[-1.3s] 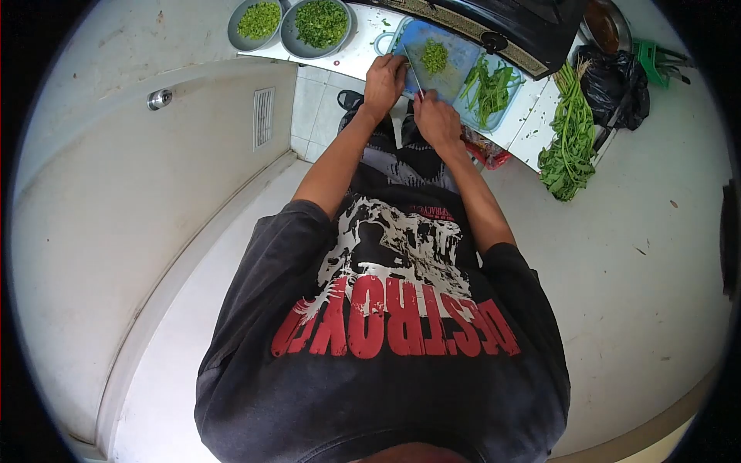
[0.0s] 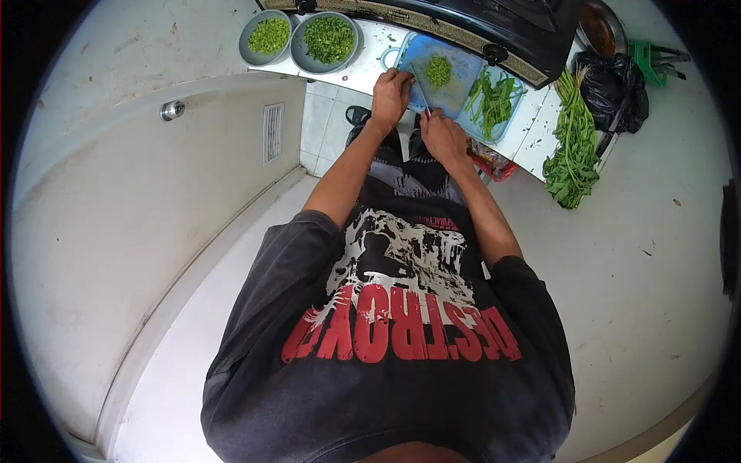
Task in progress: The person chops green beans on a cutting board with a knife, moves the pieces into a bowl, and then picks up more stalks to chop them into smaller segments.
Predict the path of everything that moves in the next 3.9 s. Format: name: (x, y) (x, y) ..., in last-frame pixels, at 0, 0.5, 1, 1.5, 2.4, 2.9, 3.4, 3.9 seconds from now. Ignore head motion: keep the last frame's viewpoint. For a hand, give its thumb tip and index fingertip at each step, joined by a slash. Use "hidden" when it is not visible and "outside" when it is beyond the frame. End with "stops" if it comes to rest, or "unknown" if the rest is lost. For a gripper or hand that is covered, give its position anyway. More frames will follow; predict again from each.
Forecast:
small kitchen knife with red handle: (423, 95) (419, 85) (417, 83) (417, 83) (414, 78) (418, 87) (414, 78) (419, 93)
right hand: (423, 116)/(436, 122) (418, 103)/(430, 109) (416, 99)/(427, 104) (416, 103)/(428, 108) (413, 94)/(425, 99) (417, 105)/(428, 110) (413, 93)/(425, 97) (418, 112)/(432, 117)

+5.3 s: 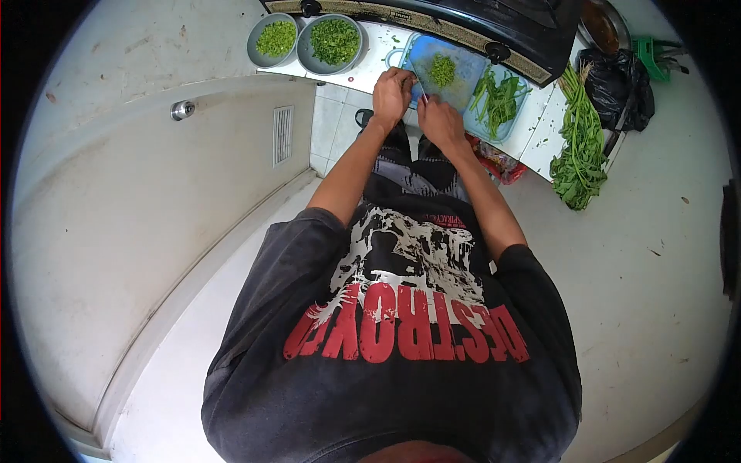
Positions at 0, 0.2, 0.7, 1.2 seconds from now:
small kitchen knife with red handle: (420, 87) (420, 86) (426, 97) (429, 102)
right hand: (421, 101)/(433, 107) (420, 101)/(432, 107) (425, 115)/(438, 121) (429, 123)/(442, 128)

